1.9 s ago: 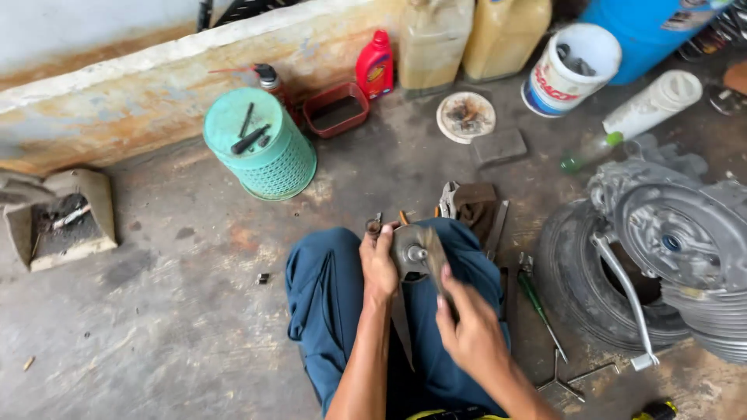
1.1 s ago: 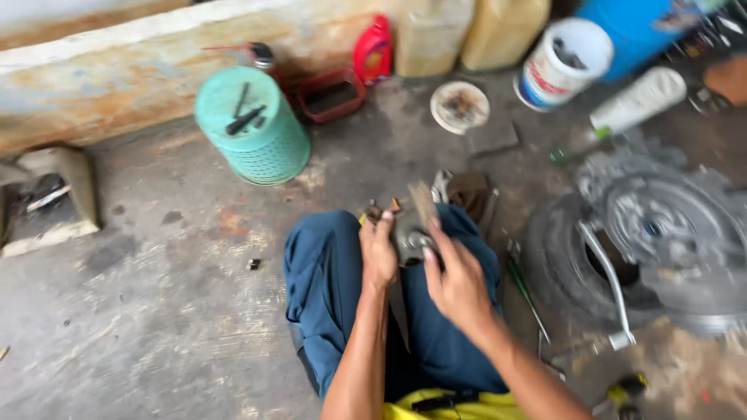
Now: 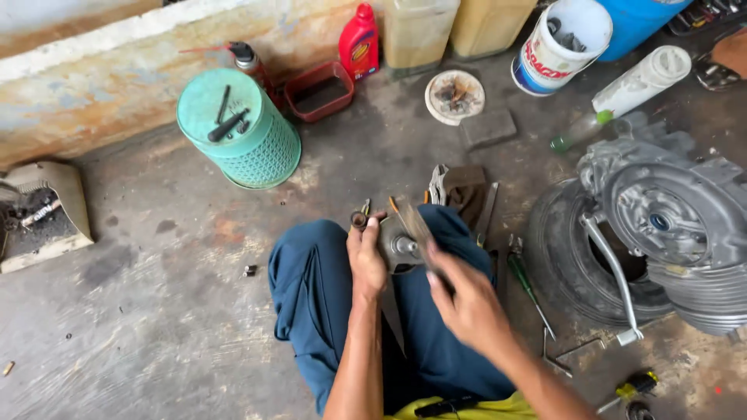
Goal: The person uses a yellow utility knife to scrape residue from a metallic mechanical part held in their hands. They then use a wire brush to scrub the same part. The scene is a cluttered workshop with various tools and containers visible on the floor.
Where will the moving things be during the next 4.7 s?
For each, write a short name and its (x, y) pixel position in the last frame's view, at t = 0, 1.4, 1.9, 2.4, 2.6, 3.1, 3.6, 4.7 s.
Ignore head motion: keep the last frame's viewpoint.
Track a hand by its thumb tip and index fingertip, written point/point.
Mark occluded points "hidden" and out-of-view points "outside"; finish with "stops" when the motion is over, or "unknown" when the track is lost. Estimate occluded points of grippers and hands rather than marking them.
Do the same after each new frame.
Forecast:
wooden-handled wire brush: (424, 243) (452, 241) (447, 251) (439, 269) (430, 256) (441, 268) (443, 265) (429, 253)
left hand: (374, 225)/(387, 216) (385, 239)/(373, 237) (383, 230)/(363, 221) (367, 226)/(385, 234) (372, 226)/(384, 231) (369, 222)/(380, 212) (370, 213)/(370, 206) (369, 225)/(373, 214)
right hand: (428, 277)/(424, 254) (455, 251)/(464, 212) (449, 263)/(460, 224) (449, 304)/(447, 265) (440, 291)/(435, 262) (451, 302)/(440, 280) (452, 301)/(443, 280) (441, 284)/(430, 265)

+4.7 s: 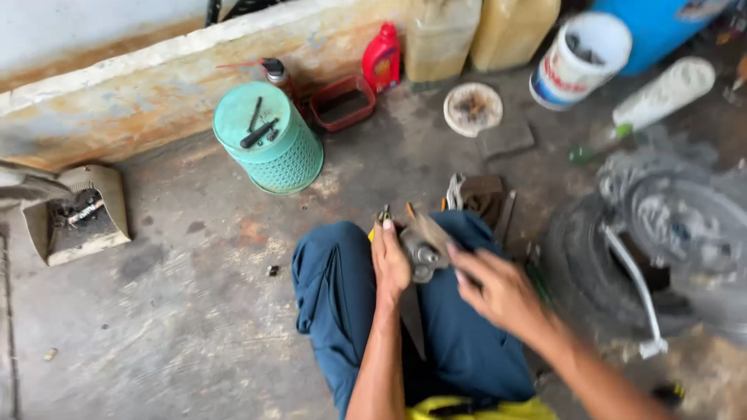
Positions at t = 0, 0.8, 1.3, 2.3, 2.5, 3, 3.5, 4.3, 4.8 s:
metal crankshaft with connecting rod: (420, 253) (423, 256) (429, 250) (413, 237) (415, 236) (417, 249) (421, 253) stops
wooden-handled wire brush: (447, 250) (448, 203) (445, 208) (484, 212) (477, 232) (455, 272) (458, 261) (467, 264) (457, 262)
left hand: (388, 223)/(392, 213) (390, 223)/(398, 214) (389, 218)/(407, 225) (391, 222)/(382, 212) (392, 221)/(387, 217) (394, 232)/(404, 220) (400, 234)/(412, 218) (408, 229)/(426, 217) (401, 234)/(416, 216)
right hand: (459, 279)/(447, 261) (433, 235)/(445, 182) (431, 232)/(444, 174) (466, 230)/(497, 182) (464, 258)/(476, 210) (462, 302)/(455, 272) (467, 298)/(457, 265) (469, 289)/(463, 271) (469, 295)/(460, 267)

